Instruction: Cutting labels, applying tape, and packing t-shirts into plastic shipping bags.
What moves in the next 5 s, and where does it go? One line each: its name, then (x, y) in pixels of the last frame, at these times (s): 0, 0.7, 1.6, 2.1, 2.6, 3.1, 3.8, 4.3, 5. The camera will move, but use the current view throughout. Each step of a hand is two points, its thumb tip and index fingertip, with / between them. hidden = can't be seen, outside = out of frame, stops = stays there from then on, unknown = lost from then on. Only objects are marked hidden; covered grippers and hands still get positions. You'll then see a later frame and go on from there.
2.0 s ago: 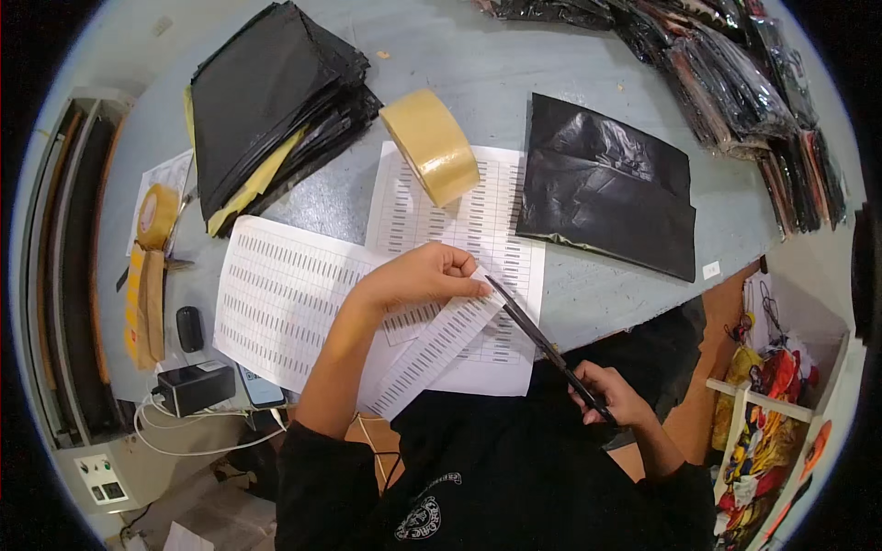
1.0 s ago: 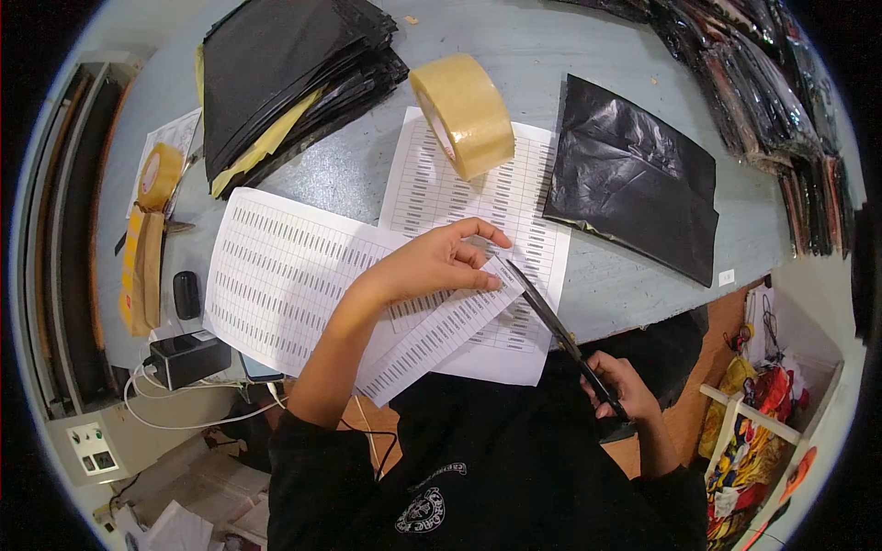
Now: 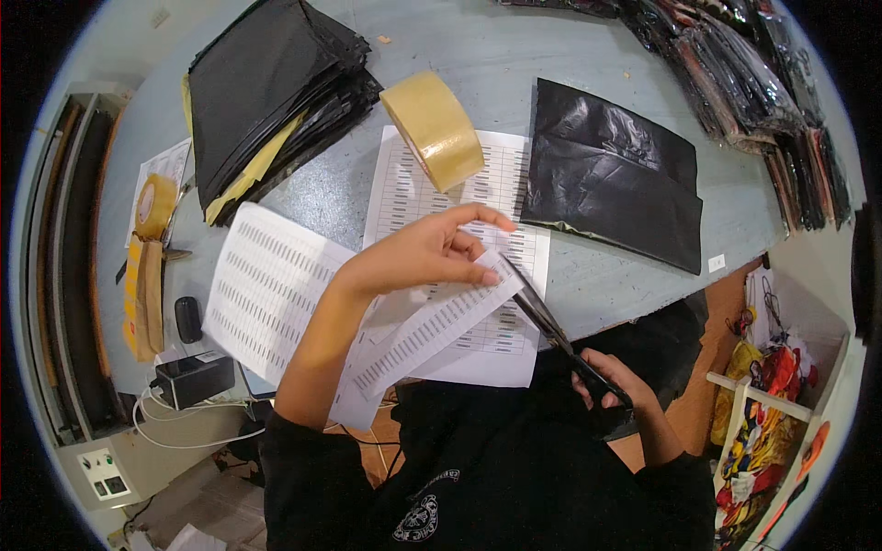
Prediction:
large black-handled scissors: (558, 339) (586, 330) (568, 329) stops
left hand: (493, 284)/(510, 233) (520, 267)/(525, 233) (513, 267)/(515, 224) stops
right hand: (601, 408)/(579, 380) (624, 406)/(597, 370) (586, 407)/(588, 371) (584, 404)/(590, 371) (584, 402)/(591, 372) (586, 401)/(591, 372) (585, 398)/(592, 372) stops

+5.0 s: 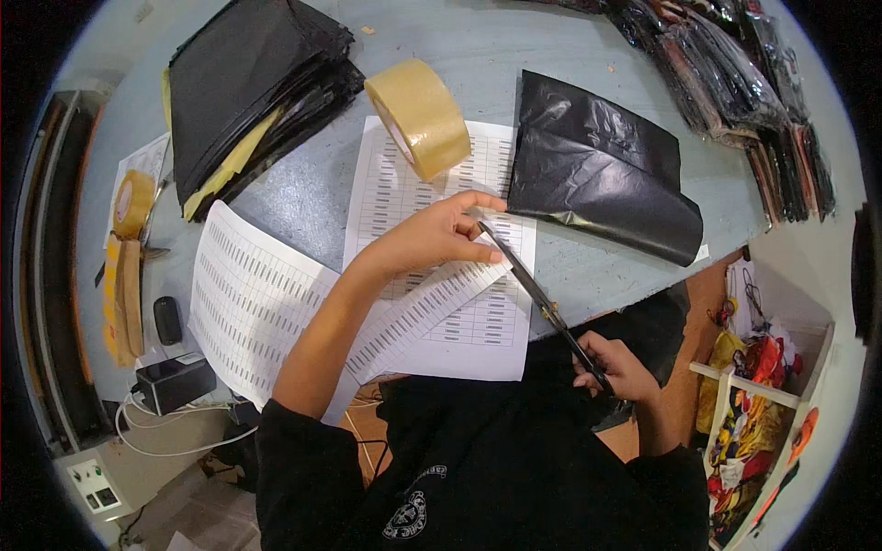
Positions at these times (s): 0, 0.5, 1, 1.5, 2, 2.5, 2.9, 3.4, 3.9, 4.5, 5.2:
large black-handled scissors: (554, 315) (557, 305) (553, 305) (547, 300) (419, 283) (399, 266) stops
wide roll of clear yellowish tape: (418, 118) (418, 118) (418, 118) (418, 118) (418, 118) (418, 118) (418, 118) (418, 118) (418, 118) (466, 147) (563, 319)
small white label strip: (492, 242) (469, 237) (487, 240) (522, 210) (558, 183) (466, 253) (538, 280) (578, 285) (594, 273) (598, 329) (547, 389)
left hand: (497, 262)/(500, 213) (465, 269)/(483, 222) (478, 247)/(487, 231) (507, 224)/(512, 201) (525, 196)/(538, 168) (457, 253)/(457, 236) (525, 278)/(525, 262) (551, 302)/(578, 281) (550, 284)/(564, 237) (491, 176)/(438, 137) (564, 380)/(542, 298)
right hand: (571, 384)/(580, 363) (574, 375)/(590, 345) (581, 366)/(598, 335) (576, 363)/(586, 333) (482, 337)/(487, 305) (442, 320)/(447, 291) (576, 284)/(569, 264) (590, 282)/(582, 268) (598, 280)/(594, 280) (607, 320)/(611, 313) (562, 391)/(569, 377)

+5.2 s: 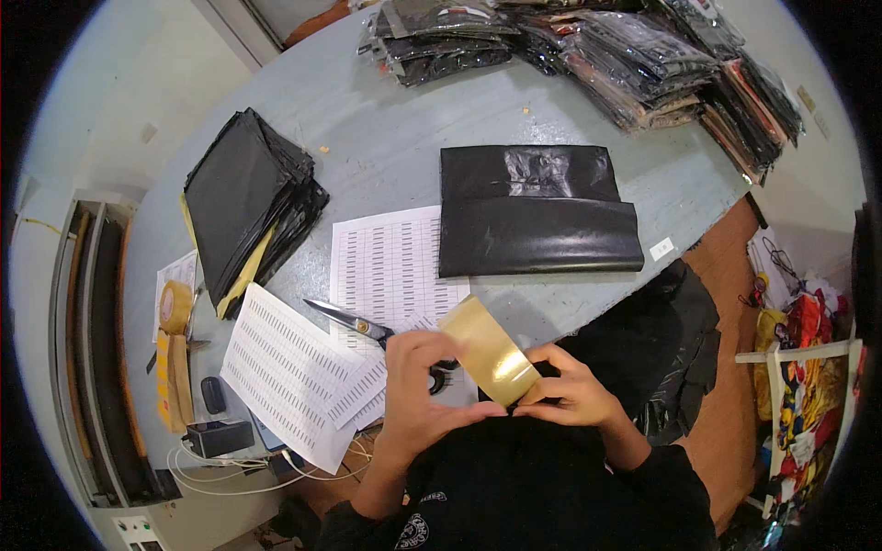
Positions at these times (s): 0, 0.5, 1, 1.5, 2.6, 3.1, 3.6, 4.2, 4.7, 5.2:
wide roll of clear yellowish tape: (488, 350) (495, 343) (495, 342) (493, 342) (525, 375) (508, 330) (513, 340) stops
small white label strip: (507, 415) (509, 409) (503, 407) (494, 416) (533, 439) (512, 402) (555, 317) (562, 319) (553, 361) (531, 370)
left hand: (499, 402)/(456, 335) (513, 419)/(495, 348) (491, 375)/(495, 347) (486, 352)/(468, 311) (487, 340)/(478, 299) (490, 322)/(480, 275) (506, 351)/(519, 322) (511, 351)/(524, 319) (516, 360)/(526, 319) (518, 361)/(528, 321)
right hand: (524, 416)/(526, 401) (519, 412)/(525, 397) (521, 414)/(526, 399) (514, 423)/(516, 406) (550, 444)/(549, 428) (528, 401)/(529, 386) (580, 310)/(584, 313) (580, 309)/(578, 314) (574, 336)/(575, 346) (550, 358)/(555, 360)

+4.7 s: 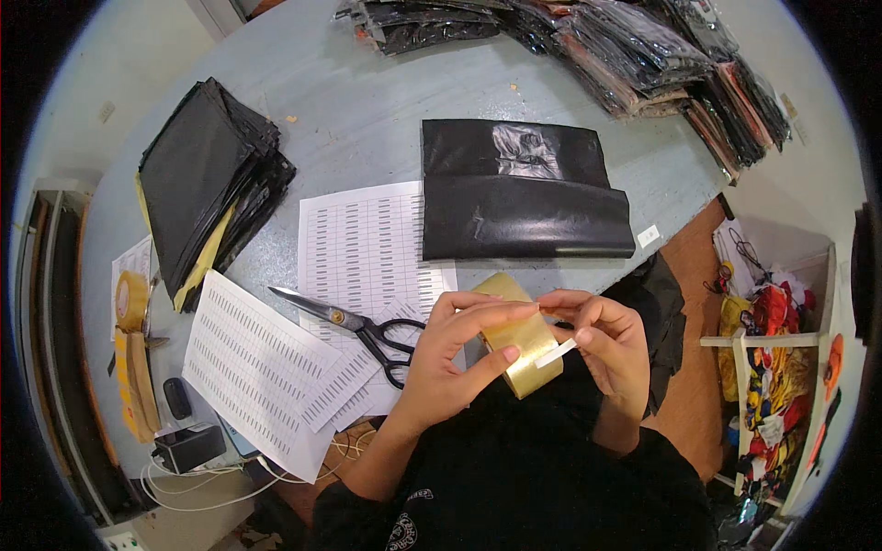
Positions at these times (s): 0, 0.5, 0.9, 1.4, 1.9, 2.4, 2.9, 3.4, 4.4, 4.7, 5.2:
wide roll of clear yellowish tape: (517, 336) (515, 337) (515, 338) (516, 338) (516, 338) (515, 339) (514, 338) (518, 339) (499, 309) (475, 308) (352, 248)
small white label strip: (555, 353) (532, 363) (528, 365) (527, 365) (525, 366) (524, 367) (524, 366) (530, 362) (460, 307) (415, 313) (305, 286)
left hand: (515, 353)/(527, 309) (517, 354)/(528, 310) (517, 355)/(528, 312) (517, 357)/(529, 314) (519, 357)/(530, 314) (516, 357)/(528, 314) (517, 358)/(529, 315) (516, 356)/(530, 315) (438, 323)/(451, 306) (353, 319)/(424, 298) (297, 283)/(311, 279)
right hand: (578, 327)/(578, 337) (553, 350)/(557, 352) (548, 352)/(552, 350) (549, 354)/(556, 352) (547, 357)/(556, 353) (546, 356)/(557, 354) (544, 355)/(556, 352) (558, 341)/(590, 342) (525, 341)/(541, 280) (516, 331)/(514, 276) (397, 248)/(359, 201)

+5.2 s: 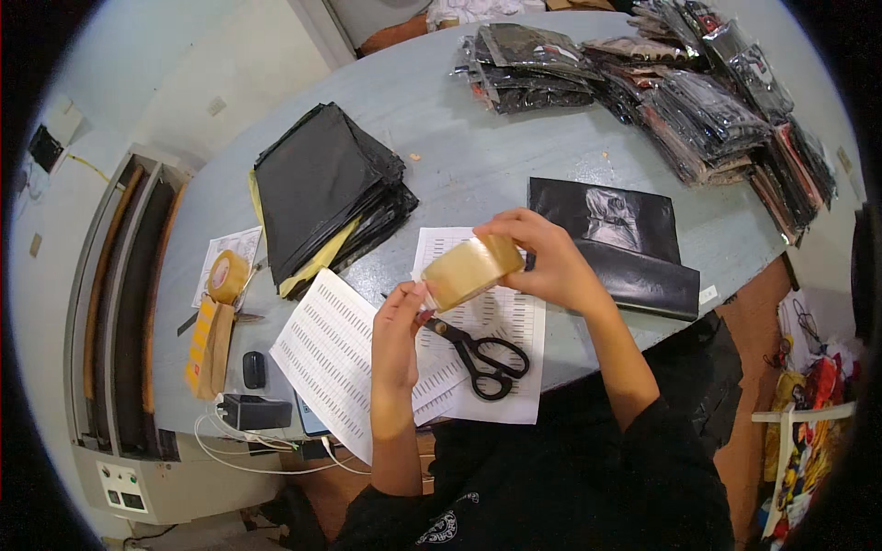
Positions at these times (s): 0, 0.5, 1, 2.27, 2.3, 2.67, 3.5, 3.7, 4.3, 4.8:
large black-handled scissors: (452, 335) (453, 333) (476, 354) (507, 334) (505, 333) (504, 334) (485, 349) (481, 344) (473, 348) (473, 348)
small white label strip: (426, 292) (436, 266) (436, 267) (437, 269) (438, 269) (439, 269) (385, 278) (403, 292) (500, 318) (697, 280)
left hand: (421, 288)/(431, 288) (422, 256)/(436, 257) (424, 255)/(435, 265) (427, 260)/(432, 270) (428, 260)/(433, 271) (429, 261)/(434, 273) (390, 282)/(392, 276) (403, 297)/(391, 272) (513, 330)/(493, 278) (565, 260)/(572, 247)
right hand: (507, 276)/(484, 233) (490, 379)/(486, 349) (525, 376)/(513, 377) (538, 414)/(544, 382) (535, 414)/(543, 381) (526, 412)/(539, 381) (516, 411)/(523, 384) (509, 402)/(515, 372) (531, 356)/(531, 345) (676, 290)/(699, 256)

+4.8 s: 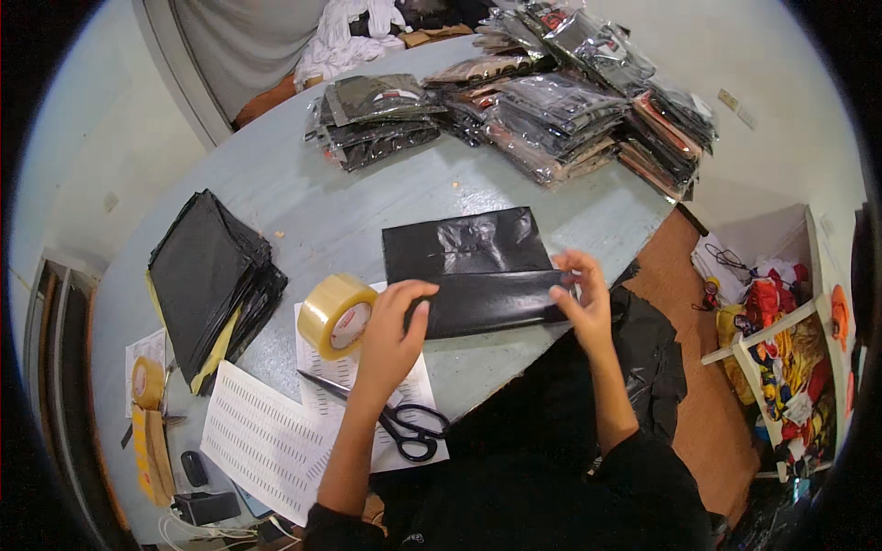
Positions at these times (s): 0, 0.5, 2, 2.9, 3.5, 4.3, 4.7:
small white label strip: (568, 280) (538, 269) (539, 202) (485, 244) (475, 252) (473, 256) (465, 256)
left hand: (419, 306)/(425, 291) (424, 284)/(422, 271) (427, 274)/(434, 264) (497, 291)/(490, 262) stops
right hand: (548, 296)/(564, 256) (556, 274)/(565, 215) (542, 255)/(549, 214) (506, 239)/(506, 240) (489, 248)/(495, 247) (487, 251)/(495, 240) (497, 220)/(498, 205)

